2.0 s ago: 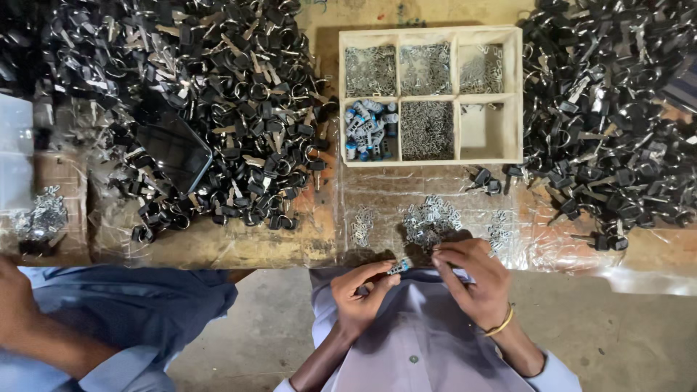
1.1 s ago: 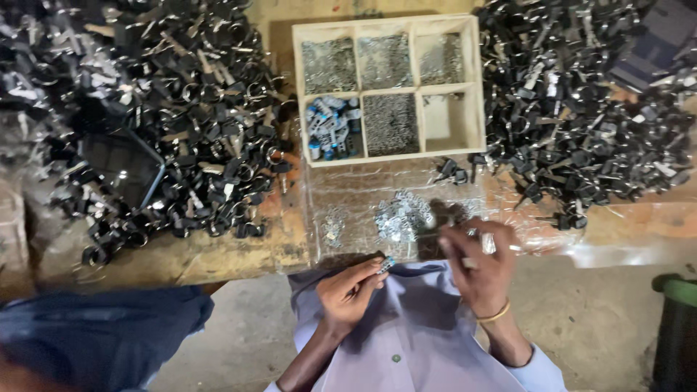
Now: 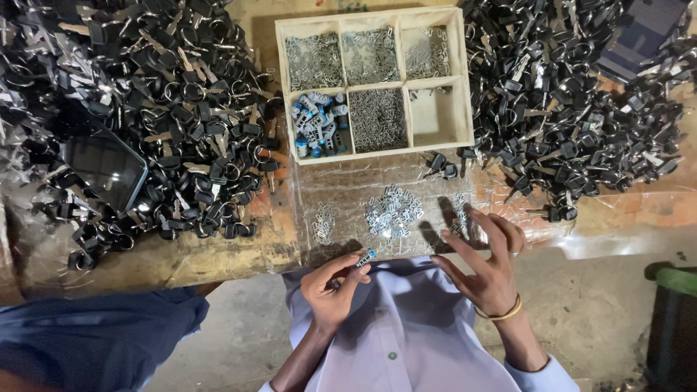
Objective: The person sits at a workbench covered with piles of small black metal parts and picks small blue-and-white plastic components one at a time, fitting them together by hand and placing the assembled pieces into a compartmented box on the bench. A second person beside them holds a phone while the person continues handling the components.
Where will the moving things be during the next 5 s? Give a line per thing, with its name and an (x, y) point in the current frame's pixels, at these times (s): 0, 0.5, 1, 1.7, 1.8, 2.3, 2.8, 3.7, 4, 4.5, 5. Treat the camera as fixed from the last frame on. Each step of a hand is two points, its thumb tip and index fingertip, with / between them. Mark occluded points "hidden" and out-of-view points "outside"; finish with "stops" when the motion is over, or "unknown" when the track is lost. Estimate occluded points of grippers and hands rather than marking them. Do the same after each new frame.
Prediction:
blue-tipped lock cylinder: (366, 258) (365, 257) (364, 258) (334, 269) (319, 271) (318, 271) (320, 273) (366, 259) (379, 266) (367, 258) (367, 256)
left hand: (362, 268)/(354, 255) (362, 268)/(354, 256) (360, 270)/(354, 258) (331, 281)/(325, 271) (319, 281)/(312, 272) (319, 281)/(308, 272) (320, 282)/(310, 274) (356, 271)/(354, 260) (370, 277)/(365, 266) (363, 270)/(357, 258) (360, 269)/(357, 255)
right hand: (433, 259)/(444, 235) (423, 278)/(425, 270) (372, 267)/(379, 261) (348, 271)/(336, 257) (337, 280)/(327, 255) (343, 278)/(343, 243) (347, 271)/(347, 233) (371, 267)/(376, 258) (413, 264)/(404, 251) (430, 268)/(420, 260) (372, 269)/(377, 257)

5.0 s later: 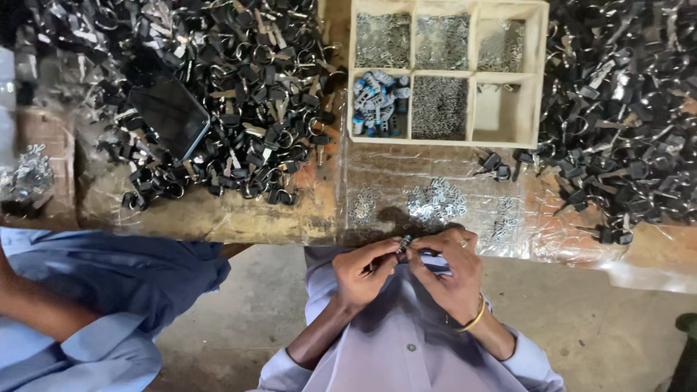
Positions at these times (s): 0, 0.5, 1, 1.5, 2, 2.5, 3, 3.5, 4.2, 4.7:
blue-tipped lock cylinder: (404, 243) (394, 247) (396, 245) (396, 244) (384, 244) (386, 242) (386, 243) (387, 244) (397, 271) (400, 270)
left hand: (395, 255)/(394, 240) (386, 257)/(383, 246) (388, 257)/(384, 244) (383, 255)/(385, 241) (379, 255)/(375, 242) (381, 255)/(375, 241) (383, 256)/(376, 243) (379, 255)/(378, 244) (394, 275)/(367, 276) (397, 274)/(374, 270)
right hand: (411, 256)/(419, 244) (401, 259)/(410, 240) (420, 257)/(423, 249) (402, 255)/(409, 238) (404, 251)/(408, 231) (410, 257)/(414, 242) (407, 250)/(405, 245) (389, 259)/(399, 249) (406, 284)/(401, 261) (412, 281)/(409, 260)

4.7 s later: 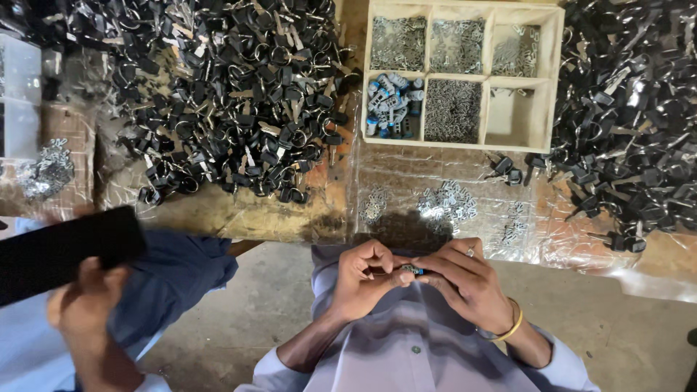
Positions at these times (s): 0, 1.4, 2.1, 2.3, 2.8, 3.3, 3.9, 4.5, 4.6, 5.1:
blue-tipped lock cylinder: (411, 270) (415, 275) (410, 274) (408, 269) (320, 233) (309, 231) (297, 246) (293, 250) (294, 250) (311, 236)
black-headed keys on a ring: (505, 170) (505, 170) (505, 170) (505, 170) (514, 183) (410, 254) (313, 237) (313, 242) (314, 242) (324, 224)
left hand: (407, 274)/(385, 270) (409, 279)/(375, 280) (403, 278)/(375, 278) (398, 277)/(397, 256) (321, 243)/(314, 226) (312, 241)/(301, 231) (313, 242)/(297, 237) (308, 247)/(292, 234) (311, 246)/(295, 235) (316, 244)/(308, 233)
right hand: (422, 281)/(420, 260) (422, 283)/(423, 266) (419, 283)/(418, 265) (417, 281)/(416, 260) (498, 182)/(516, 176) (394, 272)/(385, 256) (314, 242)/(287, 238) (327, 240)/(290, 240) (328, 243)/(291, 242) (325, 233)/(302, 227)

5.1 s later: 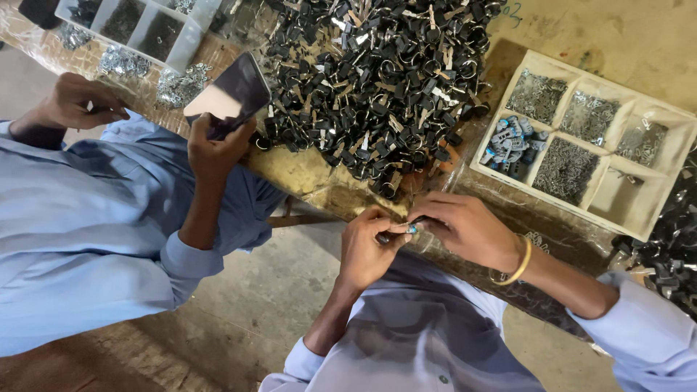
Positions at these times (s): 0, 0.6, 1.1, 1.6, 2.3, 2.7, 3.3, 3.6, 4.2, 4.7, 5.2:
blue-tipped lock cylinder: (406, 229) (413, 223) (438, 255) (471, 278) hidden hidden hidden hidden hidden hidden hidden
black-headed keys on a ring: (427, 222) (498, 257) (500, 264) (496, 281) hidden hidden hidden hidden hidden hidden hidden
blue-tipped lock cylinder: hidden hidden hidden hidden hidden hidden hidden hidden (573, 147) (598, 163) (591, 154)
black-headed keys on a ring: hidden hidden hidden hidden hidden hidden hidden outside (646, 259) (640, 263) hidden
left hand: (408, 237)/(405, 225) (409, 229)/(410, 219) (434, 262)/(436, 248) (465, 286)/(467, 275) (486, 307)/(484, 287) (494, 287)/(497, 272) (562, 183)/(574, 171) (542, 149)/(570, 136) (560, 152)/(570, 138) (586, 173)/(605, 154) (585, 165)/(592, 142)
right hand: (427, 230)/(411, 216) (474, 261)/(468, 244) (493, 272)/(485, 256) (499, 296)/(489, 281) (567, 330)/(565, 303) outside outside outside (628, 281)/(624, 254) (624, 199)/(630, 182) (604, 169)/(610, 160)

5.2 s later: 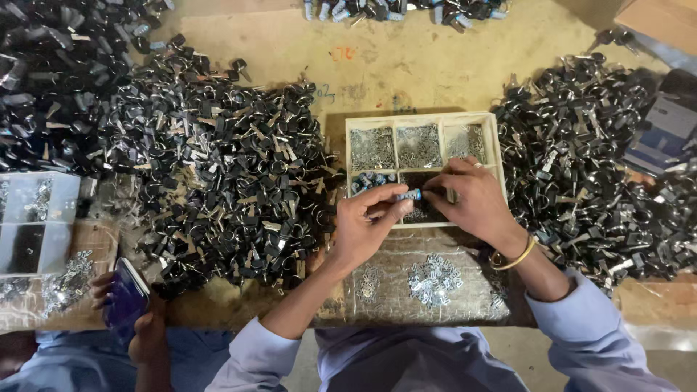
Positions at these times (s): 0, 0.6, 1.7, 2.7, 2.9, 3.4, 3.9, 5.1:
left hand: (408, 207)/(405, 186) (407, 207)/(404, 190) (402, 209)/(399, 195) (402, 210)/(398, 199) (402, 209)/(399, 196) (404, 209)/(400, 192) (407, 211)/(401, 195) (405, 211)/(404, 198)
right hand: (430, 197)/(429, 189) (426, 194)/(424, 187) (422, 197)/(412, 184) (416, 207)/(406, 198) (428, 200)/(420, 183) (425, 190)/(427, 183) (416, 203)/(413, 193) (417, 201)/(417, 192)

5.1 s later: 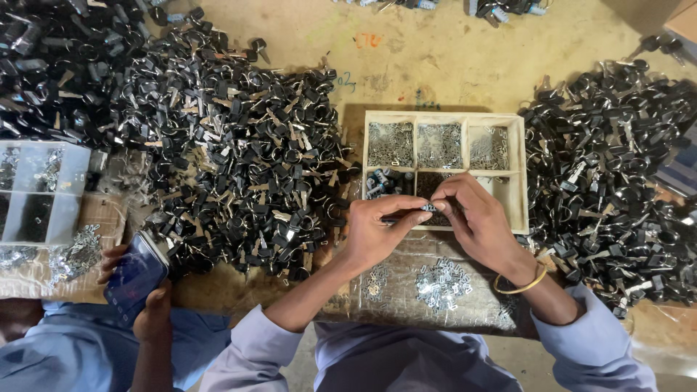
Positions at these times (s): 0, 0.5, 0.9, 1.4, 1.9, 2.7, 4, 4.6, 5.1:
blue-tipped lock cylinder: (429, 207) (432, 204) (430, 204) (431, 203) (431, 202) (430, 204) (432, 222) (336, 276) (410, 299)
left hand: (424, 215)/(424, 201) (423, 212)/(421, 201) (424, 213)/(422, 202) (422, 213)/(421, 200) (424, 212)/(422, 202) (423, 212)/(422, 201) (419, 232)/(418, 220) (331, 287)/(322, 277) (401, 309)/(398, 300)
right hand: (438, 205)/(439, 196) (445, 203)/(446, 195) (439, 201)/(440, 195) (446, 198)/(443, 184) (448, 193)/(451, 185) (442, 203)/(440, 194) (507, 281)/(501, 266) (410, 344)/(399, 326) (439, 319)/(436, 312)

